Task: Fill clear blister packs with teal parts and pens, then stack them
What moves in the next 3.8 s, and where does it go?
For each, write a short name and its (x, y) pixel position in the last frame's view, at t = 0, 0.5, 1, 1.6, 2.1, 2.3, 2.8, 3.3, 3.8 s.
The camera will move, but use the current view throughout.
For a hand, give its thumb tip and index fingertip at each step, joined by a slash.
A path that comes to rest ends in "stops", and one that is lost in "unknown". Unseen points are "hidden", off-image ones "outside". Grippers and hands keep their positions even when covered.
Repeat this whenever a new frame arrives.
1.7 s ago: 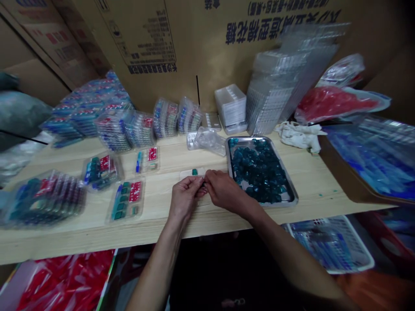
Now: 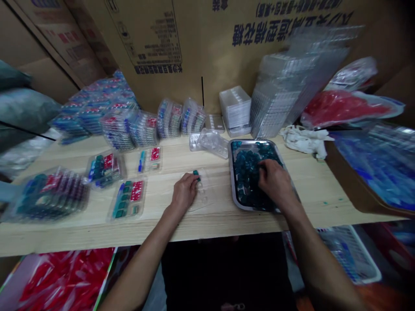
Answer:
small teal part: hidden (219, 175) (215, 176) (205, 176) (188, 179) hidden hidden hidden (196, 178)
left hand: (196, 181)/(201, 178) (225, 177)/(221, 170) (215, 176)/(212, 171) (206, 178)/(203, 172) (188, 178)/(189, 177) (199, 181)/(203, 180) (198, 182)/(201, 177) (213, 176)/(213, 173) (207, 186)/(205, 180)
right hand: (261, 170)/(257, 165) (223, 176)/(220, 173) (219, 179)/(217, 176) (209, 192)/(204, 177) (253, 176)/(252, 171) (250, 177)/(249, 174) (255, 171)/(249, 165) (220, 188)/(213, 175) (221, 183)/(218, 180)

